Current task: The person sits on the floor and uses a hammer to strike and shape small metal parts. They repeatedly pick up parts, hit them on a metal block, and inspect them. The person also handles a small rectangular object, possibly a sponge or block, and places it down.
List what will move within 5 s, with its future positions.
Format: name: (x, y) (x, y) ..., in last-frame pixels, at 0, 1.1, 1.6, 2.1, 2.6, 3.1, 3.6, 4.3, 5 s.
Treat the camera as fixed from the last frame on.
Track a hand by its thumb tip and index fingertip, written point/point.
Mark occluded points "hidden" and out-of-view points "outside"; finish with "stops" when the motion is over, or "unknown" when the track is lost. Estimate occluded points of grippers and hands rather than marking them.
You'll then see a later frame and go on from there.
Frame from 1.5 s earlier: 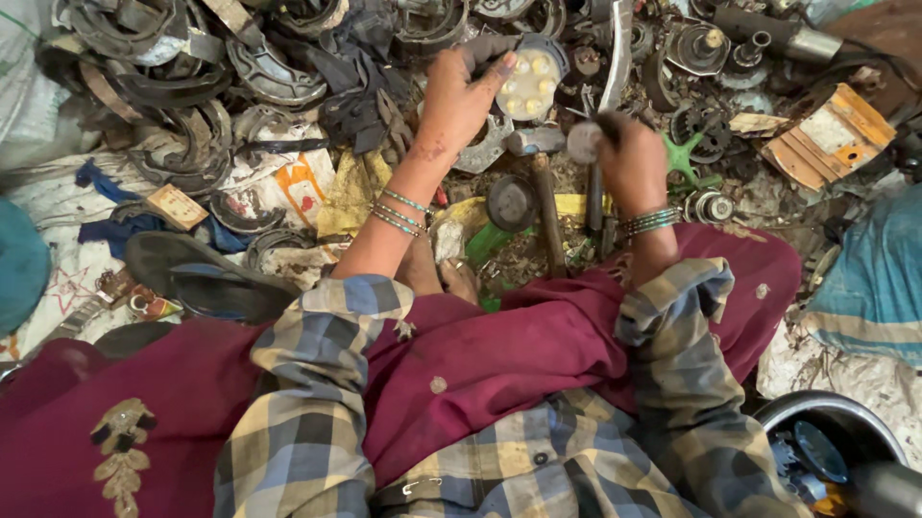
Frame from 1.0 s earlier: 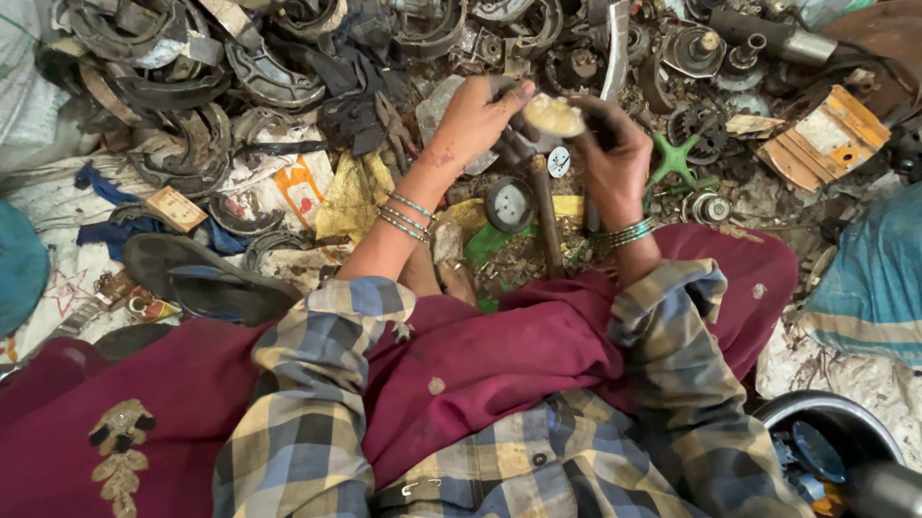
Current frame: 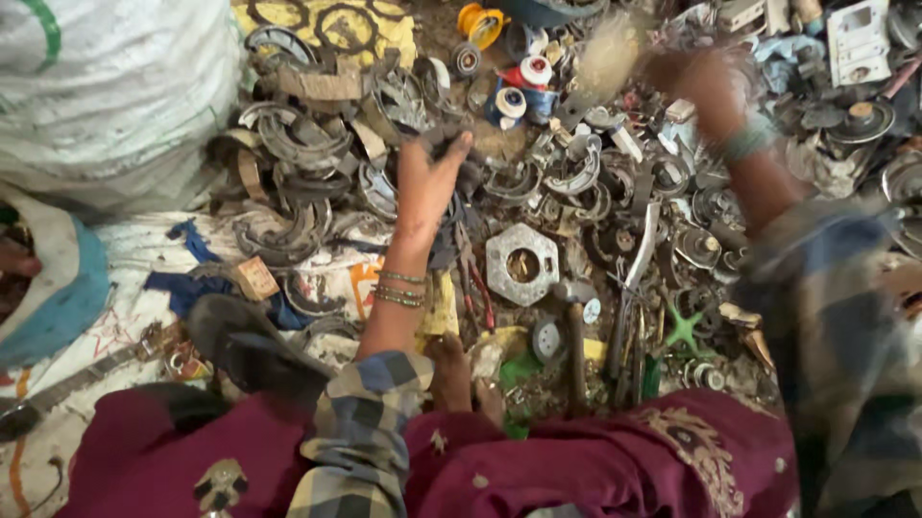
round dark grey metal cup casing: (547, 340) (547, 340) (529, 342) (590, 296) (606, 291) (619, 275) (643, 271) (621, 273) (616, 276)
right hand: (637, 119)/(636, 105) (656, 294)/(662, 281) (607, 306)/(620, 294) (599, 289)/(574, 279) (584, 295)/(578, 281) (596, 284)/(599, 264) (628, 277)/(652, 255) (611, 276)/(617, 248) (612, 289)/(626, 253)

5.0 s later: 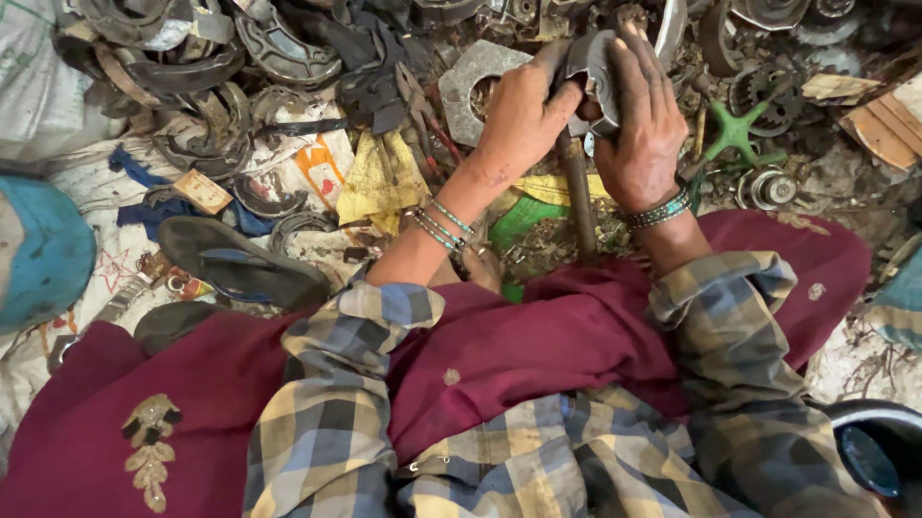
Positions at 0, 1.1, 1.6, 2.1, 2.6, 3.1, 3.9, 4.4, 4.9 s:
round dark grey metal cup casing: (591, 83) (619, 94) (809, 34) (701, 44) (622, 118) (608, 124) (589, 105) (454, 76) (458, 87)
long curved machete with dark handle: (668, 40) (668, 40) (668, 40) (668, 40) (668, 40) (668, 40) (668, 40) (668, 40) (646, 91)
left hand: (574, 87)/(572, 48) (607, 87)/(572, 133) (610, 197)/(577, 205) (542, 168)/(520, 144) (590, 177)/(641, 55) (589, 181)/(629, 69) (580, 172)/(602, 48) (482, 106)/(442, 35) (500, 117)/(460, 23)
right hand: (613, 101)/(619, 41) (639, 73)/(629, 82) (849, 4)/(790, 12) (756, 26)/(713, 14) (625, 107)/(616, 95) (602, 122)/(602, 81) (645, 67)/(613, 79) (711, 48)/(712, 42) (610, 129)/(657, 113)

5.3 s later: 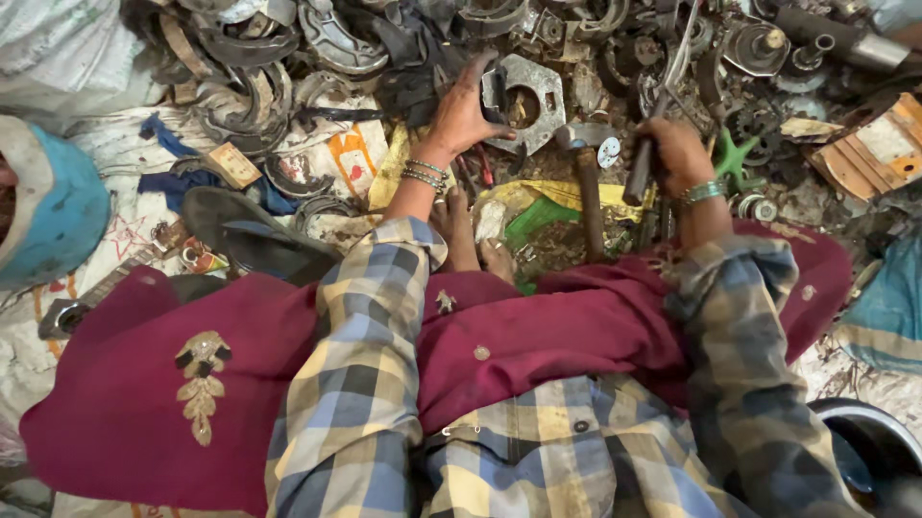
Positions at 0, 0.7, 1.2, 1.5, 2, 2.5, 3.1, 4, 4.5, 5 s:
round dark grey metal cup casing: (494, 95) (480, 86) (474, 87) (472, 86) (479, 84) (492, 91) (497, 89) stops
long curved machete with dark handle: (663, 98) (563, 88) (510, 97) (494, 94) (508, 85) (520, 83) (560, 81) (511, 56) (541, 43) (584, 22)
left hand: (524, 134)/(499, 36) (504, 120)/(478, 21) (504, 106)/(466, 42) (501, 110)/(468, 51) (499, 116)/(471, 42) (484, 76)/(478, 51) (465, 91)/(467, 82) (491, 90)/(471, 83) (492, 96)/(473, 90) (490, 100)/(472, 94)
right hand: (635, 116)/(631, 124) (555, 174)/(572, 143) (531, 188)/(541, 141) (530, 186)/(534, 143) (537, 179)/(544, 133) (544, 174)/(555, 134) (578, 146)/(574, 135) (607, 129)/(601, 123) (648, 120)/(630, 113) (662, 127)/(636, 129)

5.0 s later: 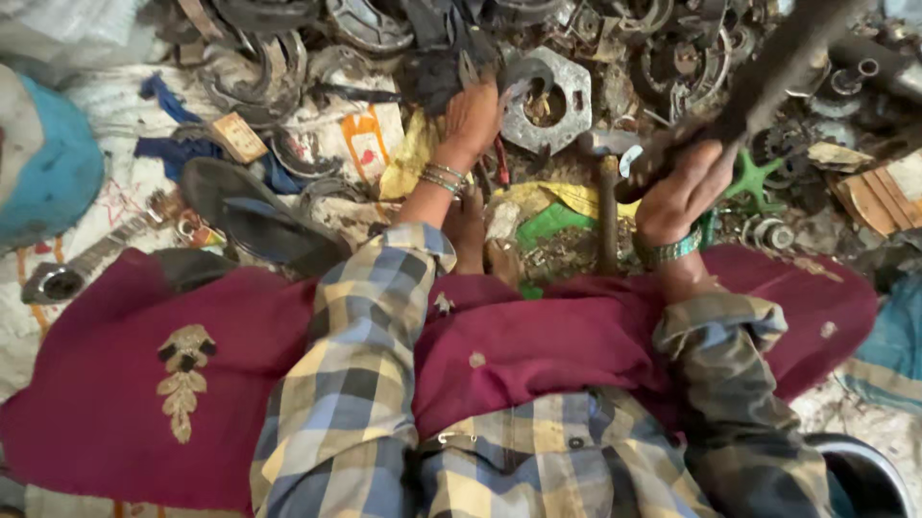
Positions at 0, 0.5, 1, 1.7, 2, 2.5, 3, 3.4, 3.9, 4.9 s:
round dark grey metal cup casing: (523, 81) (519, 80) (516, 88) (506, 95) (490, 88) (492, 82) (493, 79) (494, 76) (495, 89) (498, 69)
long curved machete with dark handle: (756, 89) (692, 88) (594, 112) (544, 105) (523, 110) (525, 112) (527, 112) (527, 109) stops
left hand: (512, 90)/(493, 82) (509, 83)/(489, 75) (510, 89)/(490, 81) (500, 81)/(483, 86) (511, 79)/(489, 83) (518, 115)/(494, 58) (517, 103)/(491, 67) (507, 104)/(493, 41) (501, 121)/(494, 45) (518, 101)/(495, 18)
right hand: (693, 142)/(664, 140) (641, 135)/(620, 138) (605, 151)/(592, 148) (546, 181)/(565, 141) (543, 189)/(552, 140) (534, 189)/(547, 138) (544, 182)/(561, 129) (540, 186)/(549, 137) stops

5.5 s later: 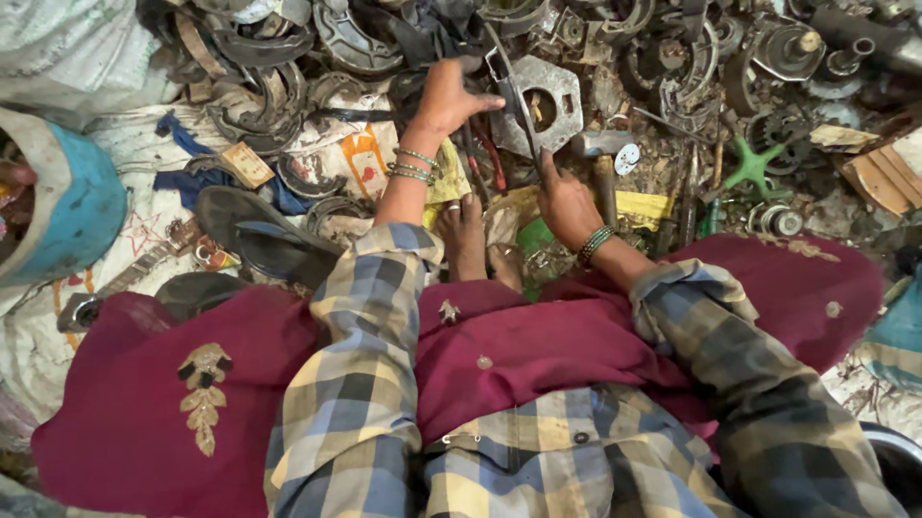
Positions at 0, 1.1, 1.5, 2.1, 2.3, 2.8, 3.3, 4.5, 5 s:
round dark grey metal cup casing: (493, 79) (701, 229) (701, 229) (701, 229) (698, 229) (691, 218) (702, 99) (689, 110) (720, 108)
long curved machete with dark handle: (523, 115) (506, 125) (529, 118) (517, 163) stops
left hand: (509, 102)/(482, 51) (494, 114)/(478, 64) (492, 101)/(479, 70) (543, 115)/(545, 90) (571, 118)/(574, 93) (580, 145)/(587, 117) (655, 117)/(661, 102) (680, 179)/(688, 133) (697, 93)/(702, 34)
right hand: (541, 188)/(545, 142) (538, 204)/(533, 149) (527, 186)/(539, 140) (701, 213)/(720, 195) (678, 234)/(716, 194) (664, 199)/(689, 179) (720, 113)/(713, 102) (719, 136)/(702, 97) (734, 121)/(710, 96)

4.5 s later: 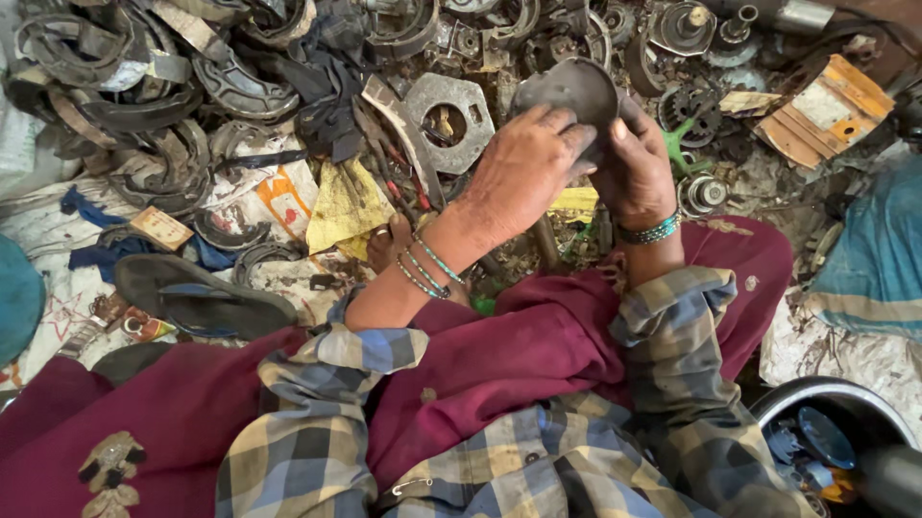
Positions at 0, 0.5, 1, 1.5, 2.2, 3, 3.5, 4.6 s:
round dark grey metal cup casing: (571, 108) (590, 105) (562, 131) (557, 131) (378, 108) (381, 116) (401, 132) (385, 123)
long curved machete with dark handle: (435, 190) (435, 190) (435, 190) (435, 190) (437, 185) (466, 138) (439, 154) (453, 148)
left hand: (592, 172)/(589, 126) (572, 92)/(571, 32) (587, 127)/(597, 76) (594, 154)/(600, 75) (348, 68)/(355, 53) (352, 88)/(372, 75) (380, 100)/(390, 94) (353, 98)/(359, 87)
right hand: (619, 124)/(600, 88) (632, 106)/(607, 85) (595, 124)/(580, 118) (561, 140)/(565, 117) (468, 211)/(478, 175) (487, 170)/(502, 163) (475, 194)/(492, 177) (486, 185)/(504, 165)

